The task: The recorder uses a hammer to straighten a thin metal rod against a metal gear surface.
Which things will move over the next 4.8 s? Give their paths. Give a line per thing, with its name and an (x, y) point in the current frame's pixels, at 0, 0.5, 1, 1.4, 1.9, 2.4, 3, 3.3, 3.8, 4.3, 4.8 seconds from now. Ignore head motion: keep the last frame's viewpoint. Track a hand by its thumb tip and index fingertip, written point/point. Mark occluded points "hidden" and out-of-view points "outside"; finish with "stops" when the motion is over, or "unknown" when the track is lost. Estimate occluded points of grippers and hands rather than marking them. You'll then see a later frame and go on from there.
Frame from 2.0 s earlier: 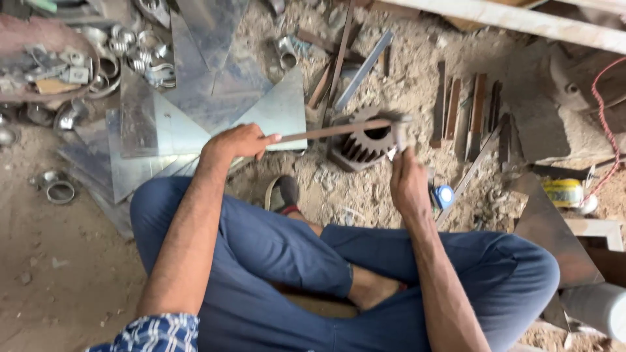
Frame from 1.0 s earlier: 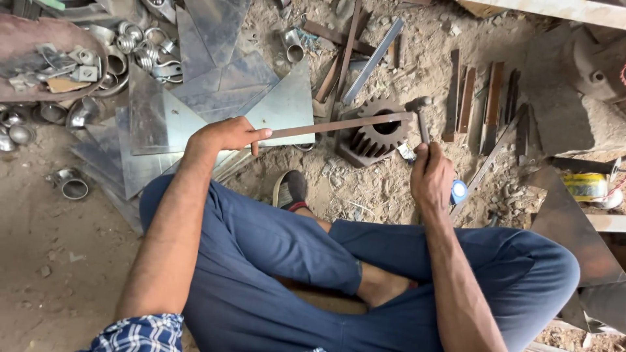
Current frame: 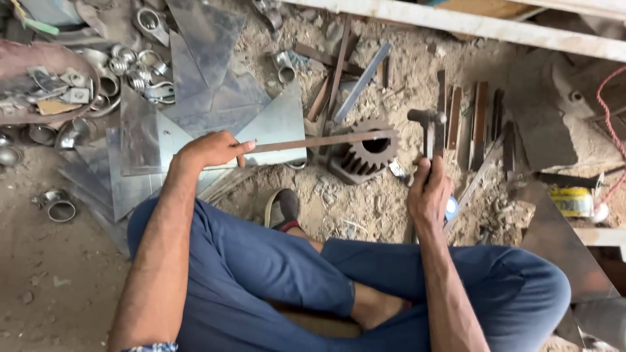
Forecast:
thin rusty metal strip: (308, 143) (311, 140) (318, 135) (312, 141) (312, 141) (311, 132) (313, 132) (313, 136) (317, 135) (328, 141) (333, 140)
ball-peen hammer: (428, 142) (422, 143) (410, 153) (433, 144) (445, 141) (437, 140) (396, 141) (428, 144) (428, 131) (413, 134) (400, 148)
left hand: (254, 147)/(240, 165) (254, 144)/(238, 163) (257, 143)/(240, 163) (255, 143)/(238, 164) (257, 147)/(242, 169) (257, 139)/(233, 160) (263, 143)/(241, 164) (264, 145)/(240, 167) (266, 147)/(241, 169) (278, 150)/(251, 173) (278, 149)/(255, 171)
right hand: (426, 165)/(422, 167) (422, 166)/(421, 164) (418, 172)/(419, 173) (428, 163)/(424, 161) (436, 165)/(441, 156) (433, 163)/(426, 162) (405, 159)/(409, 160) (417, 158)/(424, 153) (419, 157)/(423, 153) (410, 157)/(415, 149) (402, 165)/(401, 173)

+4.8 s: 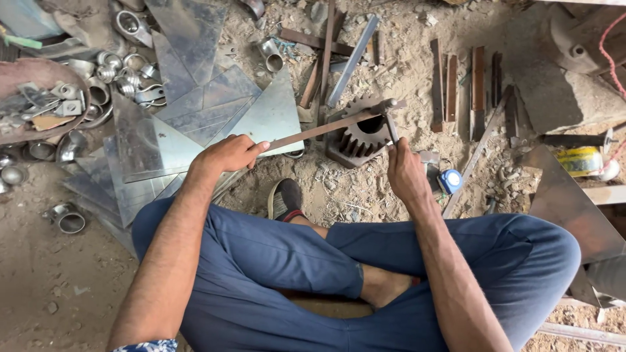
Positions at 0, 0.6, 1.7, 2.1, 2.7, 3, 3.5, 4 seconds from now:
ball-peen hammer: (392, 130) (393, 131) (393, 129) (394, 129) (395, 130) (395, 130) (396, 130) (452, 127)
right hand: (395, 147)/(395, 156) (391, 150)/(393, 152) (391, 149)/(393, 152) (390, 152)/(394, 151) (387, 156)/(395, 150) (387, 157)/(395, 150) (386, 157)/(395, 148) (435, 137)/(427, 140)

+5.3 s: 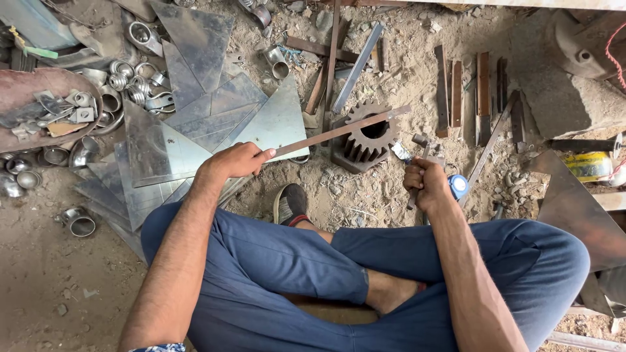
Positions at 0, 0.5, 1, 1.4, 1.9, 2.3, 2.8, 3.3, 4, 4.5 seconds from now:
ball-peen hammer: (423, 159) (422, 158) (422, 159) (445, 169) (420, 153) (449, 130) (397, 120) (390, 135) (404, 116) (389, 130)
left hand: (274, 152)/(254, 174) (275, 151)/(255, 175) (276, 152)/(255, 175) (274, 152)/(256, 171) (274, 149)/(256, 169) (274, 149)/(257, 168) (275, 150)/(253, 172) (274, 151)/(254, 172) (259, 150)/(243, 165) (267, 151)/(254, 167)
right hand: (420, 159)/(418, 162) (418, 159)/(416, 160) (420, 160)/(417, 161) (438, 165)/(429, 164) (421, 159)/(417, 164) (438, 144)/(426, 150) (400, 148)/(400, 154) (394, 155)/(396, 158) (401, 144)/(401, 145) (389, 151)/(392, 155)

